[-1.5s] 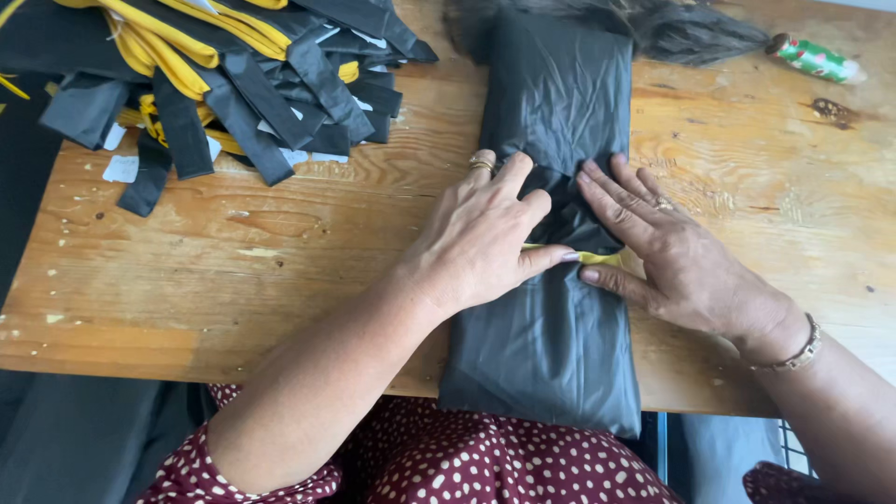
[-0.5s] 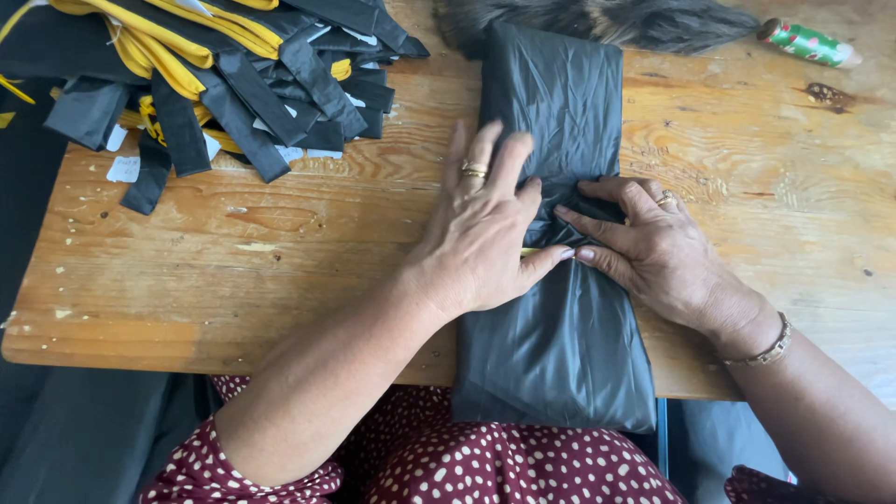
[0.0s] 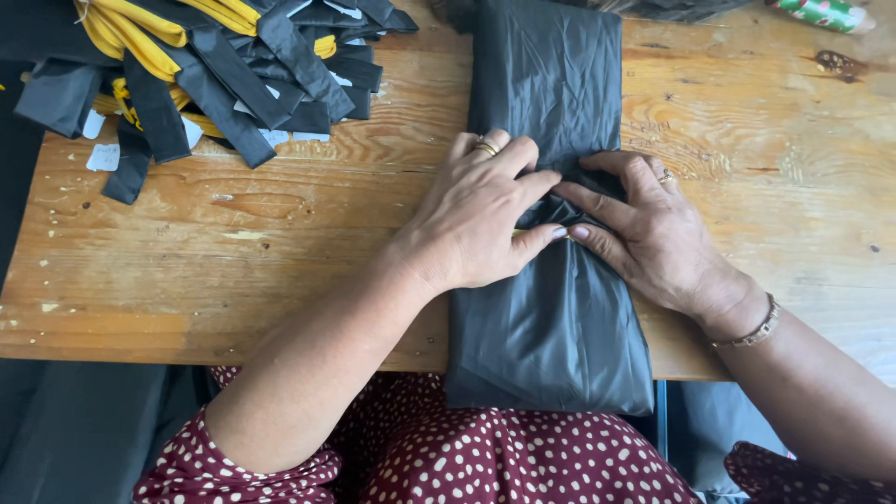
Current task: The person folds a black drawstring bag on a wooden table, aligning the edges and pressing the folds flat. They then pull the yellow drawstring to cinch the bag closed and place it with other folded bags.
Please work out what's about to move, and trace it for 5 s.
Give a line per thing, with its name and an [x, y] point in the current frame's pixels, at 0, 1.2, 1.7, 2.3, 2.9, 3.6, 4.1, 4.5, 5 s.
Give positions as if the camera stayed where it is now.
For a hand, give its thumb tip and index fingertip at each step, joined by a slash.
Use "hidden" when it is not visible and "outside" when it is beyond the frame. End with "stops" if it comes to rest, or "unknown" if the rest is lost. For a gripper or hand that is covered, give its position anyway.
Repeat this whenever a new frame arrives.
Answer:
black folded fabric bag with yellow trim: [549, 213] [552, 211] [552, 212] [553, 209] [551, 211] [534, 213] [549, 280] [540, 287] [566, 281]
left hand: [564, 234]/[552, 183] [586, 242]/[529, 205] [594, 248]/[525, 202] [578, 213]/[532, 198] [574, 214]/[528, 195] [567, 214]/[530, 195] [556, 282]/[526, 272] [540, 288]/[512, 283] [543, 249]/[499, 282]
right hand: [575, 232]/[558, 185] [600, 272]/[625, 241] [579, 281]/[592, 196] [577, 245]/[633, 162] [592, 226]/[608, 221] [587, 406]/[545, 347] [674, 477]/[692, 410] [581, 415]/[553, 346] [648, 320]/[607, 269]

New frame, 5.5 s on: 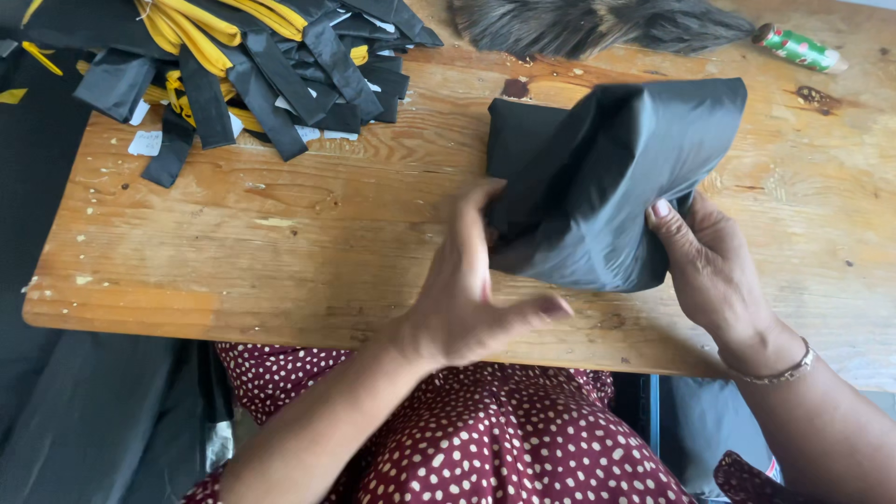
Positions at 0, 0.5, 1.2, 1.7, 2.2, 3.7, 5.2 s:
black folded fabric bag with yellow trim: [609, 189] [623, 193] [582, 200] [573, 181] [554, 160] [616, 135] [654, 110]
left hand: [560, 313]/[504, 185] [575, 247]/[520, 213] [527, 196]/[489, 246] [530, 167]/[461, 199] [582, 70]/[515, 102] [584, 164]/[516, 60] [614, 182]/[575, 64]
right hand: [655, 207]/[633, 192] [661, 232]/[642, 244] [619, 189]/[612, 226] [577, 174]/[604, 180] [563, 155]/[592, 151] [643, 189]/[649, 154] [645, 157]/[680, 83]

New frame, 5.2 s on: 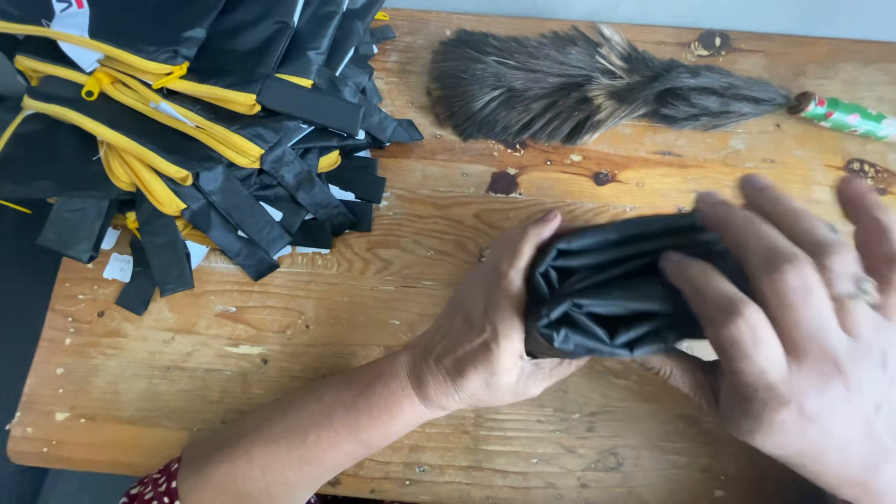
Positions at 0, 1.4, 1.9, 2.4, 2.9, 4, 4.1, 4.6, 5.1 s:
black folded fabric bag with yellow trim: [644, 287] [680, 250] [634, 226] [627, 224] [638, 242] [614, 247] [616, 249] [625, 304] [587, 295]
left hand: [600, 354]/[551, 222] [606, 331]/[609, 278] [559, 300]/[552, 209] [544, 294]/[538, 209] [543, 309]/[558, 251] [564, 289]/[531, 232] [569, 280]/[537, 226] [601, 279]/[551, 199] [554, 233]/[513, 192]
right hand: [631, 352]/[677, 258] [622, 323]/[632, 235] [695, 292]/[719, 205] [709, 283]/[725, 215] [670, 309]/[664, 248] [642, 288]/[669, 225] [640, 279]/[671, 225] [670, 279]/[700, 265] [615, 188]/[622, 231]

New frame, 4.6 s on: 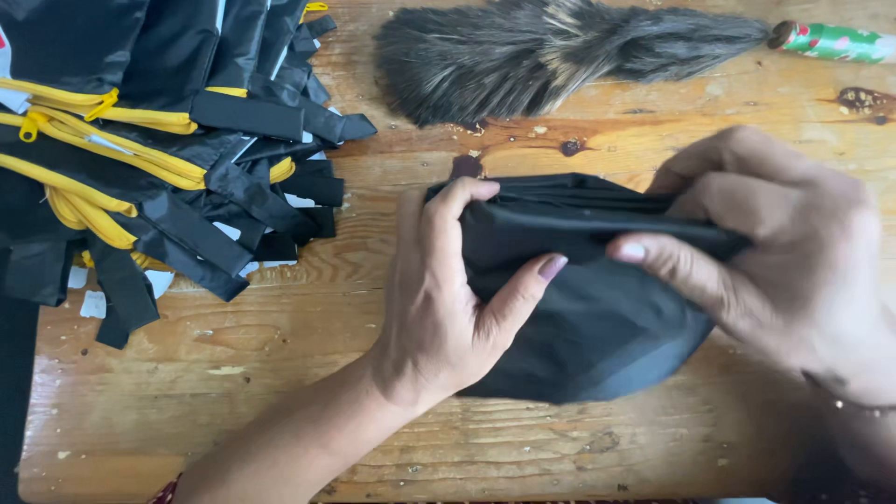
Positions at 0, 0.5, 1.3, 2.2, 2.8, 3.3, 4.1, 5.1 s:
black folded fabric bag with yellow trim: [581, 287] [560, 275] [562, 270] [537, 271] [547, 263] [553, 260] stops
left hand: [551, 265]/[488, 185] [512, 216]/[469, 177] [510, 208]/[473, 184] [528, 236]/[510, 220] [510, 368]/[551, 219] [511, 369]/[548, 222] [513, 360]/[546, 227] [519, 352]/[549, 228]
right hand: [627, 254]/[661, 234] [577, 157]/[593, 202] [581, 150]/[609, 146] [580, 357]/[547, 249] [560, 371]/[543, 239] [629, 375]/[606, 244] [631, 365]/[600, 260] [623, 376]/[613, 263]

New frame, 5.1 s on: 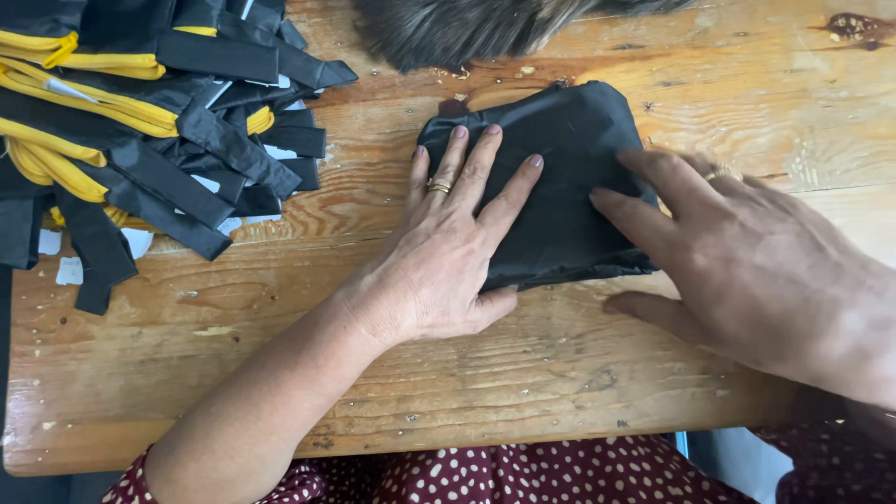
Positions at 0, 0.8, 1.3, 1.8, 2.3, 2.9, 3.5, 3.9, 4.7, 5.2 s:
black folded fabric bag with yellow trim: [540, 189] [533, 187] [524, 184] [520, 186] [513, 187] [604, 227] [623, 214] [619, 217] [547, 157] [559, 161]
left hand: [513, 295]/[538, 160] [525, 297]/[539, 164] [523, 295]/[523, 160] [483, 190]/[401, 148] [493, 242]/[420, 99] [523, 289]/[523, 208] [530, 284]/[531, 193] [524, 284]/[515, 192] [483, 245]/[387, 88] [514, 252]/[462, 190]
right hand: [618, 306]/[604, 190] [565, 323]/[550, 205] [524, 247]/[534, 114] [535, 237]/[543, 106] [551, 276]/[608, 114] [605, 400]/[659, 232] [583, 354]/[605, 282] [642, 359]/[655, 205] [593, 207]/[650, 120] [591, 211]/[647, 125]

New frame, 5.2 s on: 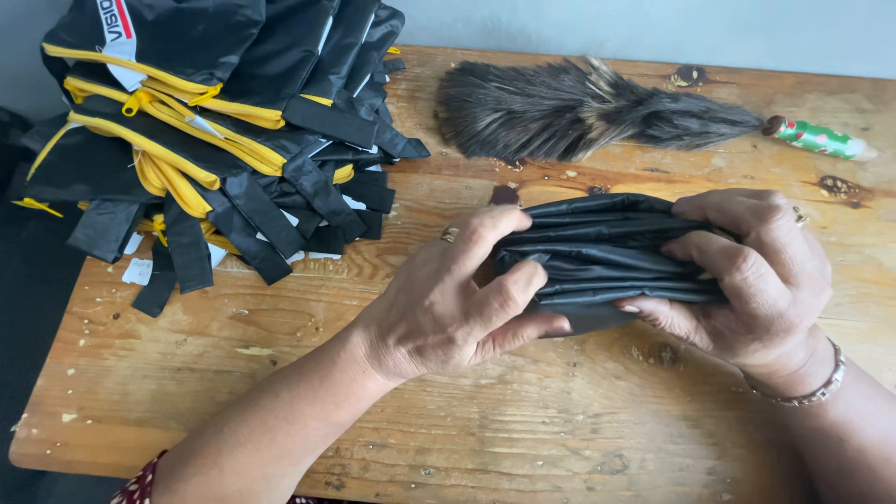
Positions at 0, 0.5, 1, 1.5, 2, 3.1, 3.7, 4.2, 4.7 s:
black folded fabric bag with yellow trim: [609, 260] [612, 271] [608, 278] [597, 238] [561, 271] [558, 293] [553, 300] [557, 301] [524, 274]
left hand: [562, 328]/[532, 270] [548, 298]/[520, 274] [573, 334]/[527, 289] [540, 287]/[526, 213] [499, 248]/[466, 210] [510, 202]/[489, 221] [532, 217]/[463, 204] [536, 226]/[504, 210] [481, 189]/[466, 201]
right hand: [627, 305]/[680, 244] [626, 299]/[679, 252] [630, 316]/[645, 189] [644, 290]/[665, 205] [580, 343]/[555, 318] [528, 347]/[567, 233] [567, 306]/[587, 228] [542, 371]/[585, 248] [600, 357]/[546, 284]

